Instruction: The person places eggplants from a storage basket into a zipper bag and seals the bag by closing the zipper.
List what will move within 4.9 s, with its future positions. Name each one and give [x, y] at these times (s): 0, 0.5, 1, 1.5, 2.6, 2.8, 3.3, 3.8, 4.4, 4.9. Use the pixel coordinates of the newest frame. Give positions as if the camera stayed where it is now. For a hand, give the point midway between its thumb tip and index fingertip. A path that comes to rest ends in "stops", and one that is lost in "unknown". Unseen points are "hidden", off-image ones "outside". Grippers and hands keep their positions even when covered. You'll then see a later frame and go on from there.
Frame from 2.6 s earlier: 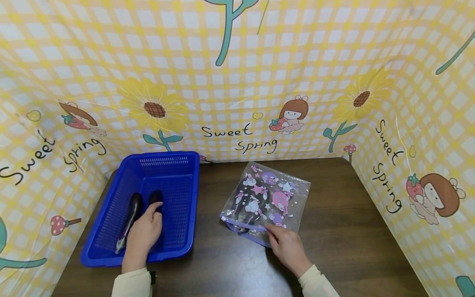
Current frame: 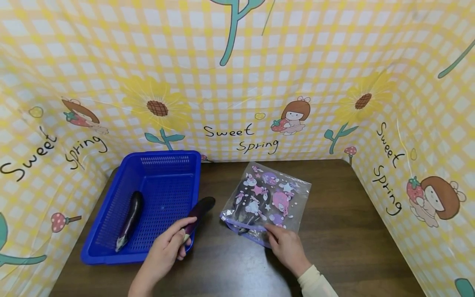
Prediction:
dark purple eggplant: [197, 214] [227, 235] [246, 249] [256, 251] [261, 246] [259, 243] [256, 239] [252, 230] [263, 236] [266, 225]
left hand: [183, 223] [213, 244] [233, 255] [246, 256] [245, 253] [242, 247] [236, 240] [230, 236] [252, 251] [255, 254]

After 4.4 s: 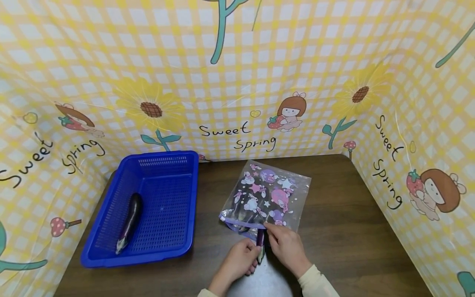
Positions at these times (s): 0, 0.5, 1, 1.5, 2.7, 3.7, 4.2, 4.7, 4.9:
dark purple eggplant: [261, 234] [265, 223] [266, 215] [266, 213] hidden hidden hidden hidden hidden
dark purple eggplant: [131, 222] [131, 222] [131, 222] [131, 222] [141, 219] [166, 205] [180, 213] [236, 253] [233, 255]
left hand: [252, 250] [255, 253] [255, 236] [244, 237] [144, 224] [154, 207] [167, 220] [213, 252] [215, 254]

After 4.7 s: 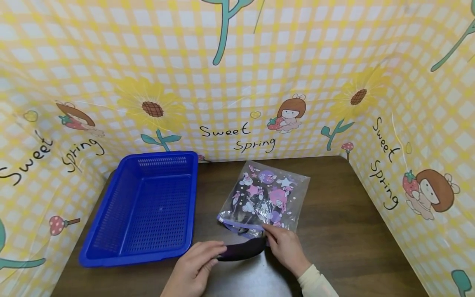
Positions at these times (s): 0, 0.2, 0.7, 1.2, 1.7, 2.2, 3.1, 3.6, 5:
dark purple eggplant: [236, 252] [234, 254] [248, 246] [260, 237] [264, 232] [267, 225] [274, 222] [278, 220] hidden
left hand: [213, 251] [215, 253] [229, 254] [254, 252] [256, 250] [257, 244] [259, 246] [251, 243] [229, 233]
right hand: [257, 228] [257, 228] [256, 225] [258, 225] [258, 226] [257, 226] [258, 227] [257, 229] [254, 239]

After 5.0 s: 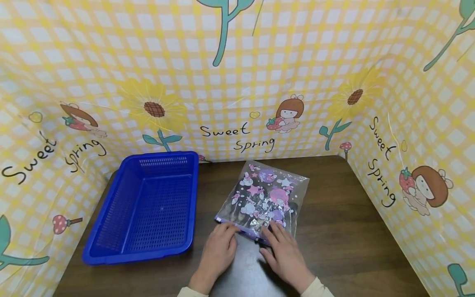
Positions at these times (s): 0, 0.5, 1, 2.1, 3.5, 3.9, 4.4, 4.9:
left hand: [229, 231] [229, 232] [228, 233] [218, 215] [233, 235] [233, 236] [237, 246] [236, 247]
right hand: [254, 236] [255, 232] [255, 233] [251, 245] [238, 248] [248, 245] [273, 237] [291, 231]

